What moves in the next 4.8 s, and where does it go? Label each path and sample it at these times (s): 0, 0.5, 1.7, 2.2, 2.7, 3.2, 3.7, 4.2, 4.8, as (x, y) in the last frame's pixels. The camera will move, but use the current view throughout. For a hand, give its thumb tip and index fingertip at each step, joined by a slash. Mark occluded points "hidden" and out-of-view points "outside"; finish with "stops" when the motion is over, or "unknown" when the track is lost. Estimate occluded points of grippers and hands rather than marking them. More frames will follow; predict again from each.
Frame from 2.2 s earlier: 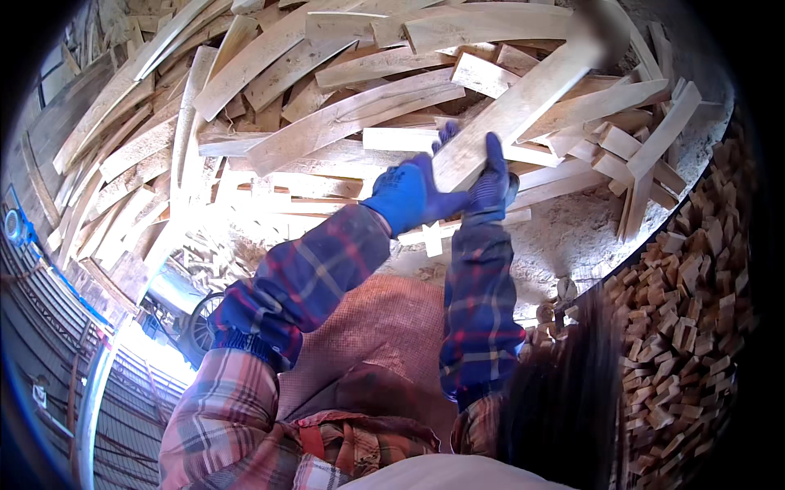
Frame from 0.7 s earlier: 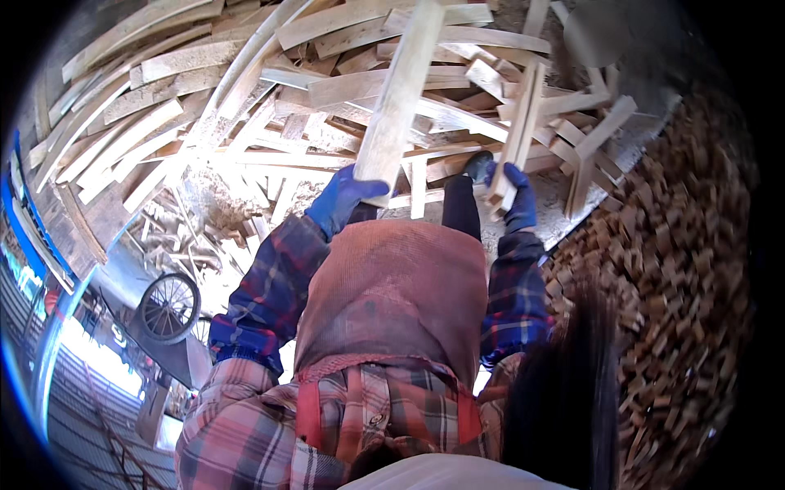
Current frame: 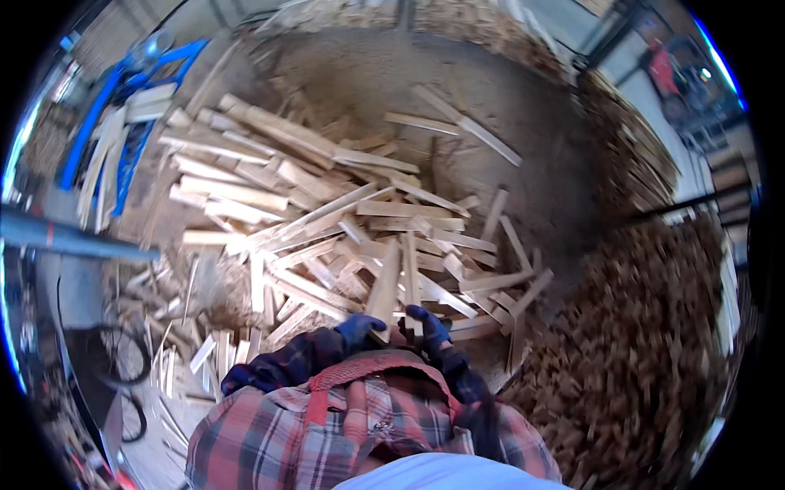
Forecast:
narrow wooden slats: (411, 279) (566, 221) hidden hidden hidden hidden hidden hidden hidden
wide wooden plank: (384, 288) (378, 273) (341, 271) (457, 225) (458, 124) (453, 213) outside hidden hidden
left hand: (379, 327)/(384, 328) (370, 311)/(377, 313) (366, 329)/(370, 320) (365, 308)/(374, 316) (366, 317)/(372, 320) (347, 333)/(352, 335) (352, 326)/(356, 326) (388, 315)/(389, 319) (363, 308)/(357, 314)
right hand: (409, 306)/(404, 315) (554, 233)/(545, 235) (355, 308)/(351, 314) (455, 249)/(451, 249) (465, 194)/(465, 187) (461, 218)/(455, 220) (477, 131)/(463, 124) (492, 317)/(489, 321) (451, 387)/(446, 386)

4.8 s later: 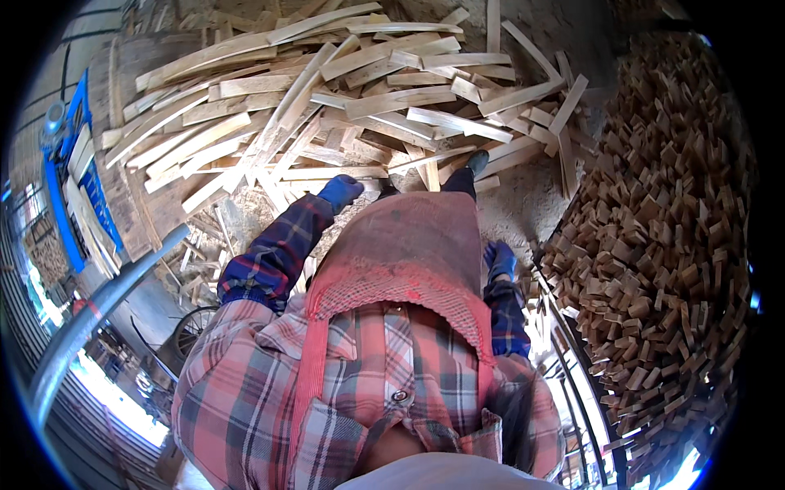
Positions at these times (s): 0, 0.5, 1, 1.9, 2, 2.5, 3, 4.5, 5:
pale wooden slat: (521, 97) (521, 97) (520, 95) (511, 208) (491, 251) hidden hidden hidden hidden
wide pale wooden boards: (374, 55) (374, 55) hidden hidden hidden hidden (375, 57) (400, 102) (472, 123)
left hand: (363, 183)/(362, 189) (410, 100)/(401, 93) (425, 65)/(423, 49) (374, 89)/(368, 82) (375, 101)/(370, 101) (379, 103)/(375, 97) (386, 88)/(386, 63) (396, 132)/(387, 120) (463, 132)/(460, 139)
right hand: (500, 239)/(494, 238) (501, 184)/(497, 186) (498, 98)/(526, 105) (500, 229)/(489, 227) (487, 258)/(475, 256) (497, 321)/(495, 320) (493, 102)/(495, 109) (515, 122)/(527, 131) (456, 149)/(466, 139)

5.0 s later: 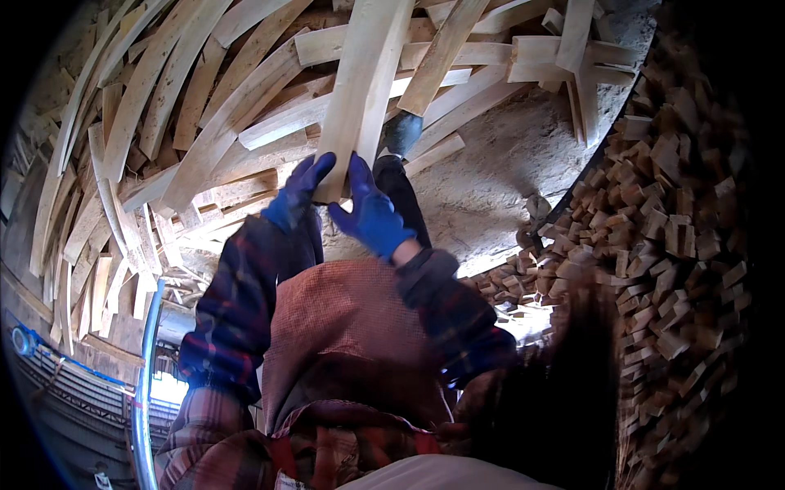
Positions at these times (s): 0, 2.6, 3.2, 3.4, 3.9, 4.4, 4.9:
bundle of wooden slats: (313, 113) (313, 113) (313, 113) (313, 113) (340, 161) (363, 204) (369, 193)
left hand: (333, 160)/(340, 157) outside (221, 300)/(230, 300) (282, 234)/(266, 216) (296, 122)/(297, 91) (367, 245)/(366, 233) (369, 245)/(358, 226)
right hand: (333, 197)/(351, 153) (429, 348)/(421, 342) (491, 278)/(486, 272) (459, 223)/(454, 222) (316, 163)/(315, 166) (378, 197)/(376, 198) (446, 30)/(433, 31)

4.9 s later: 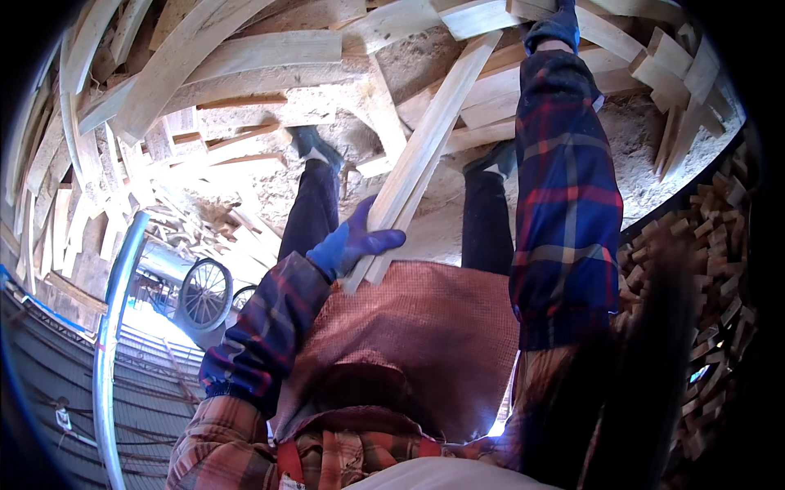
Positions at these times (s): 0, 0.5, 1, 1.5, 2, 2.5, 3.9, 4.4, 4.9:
bundle of wooden slats: (417, 159) (423, 260) (413, 287) outside hidden hidden hidden hidden hidden
wide tan wooden plank: (186, 51) (186, 51) (186, 51) (186, 51) (186, 51) (186, 51) (145, 365) hidden hidden
left hand: (400, 235)/(387, 200) (401, 267)/(416, 262) (427, 243)/(404, 221) (375, 446)/(358, 372) outside (251, 427)/(251, 398) (287, 422)/(283, 396) (123, 341)/(137, 325) (179, 383)/(197, 366)
right hand: outside (418, 268)/(436, 246) (436, 253)/(412, 236) (413, 471)/(398, 430) unknown

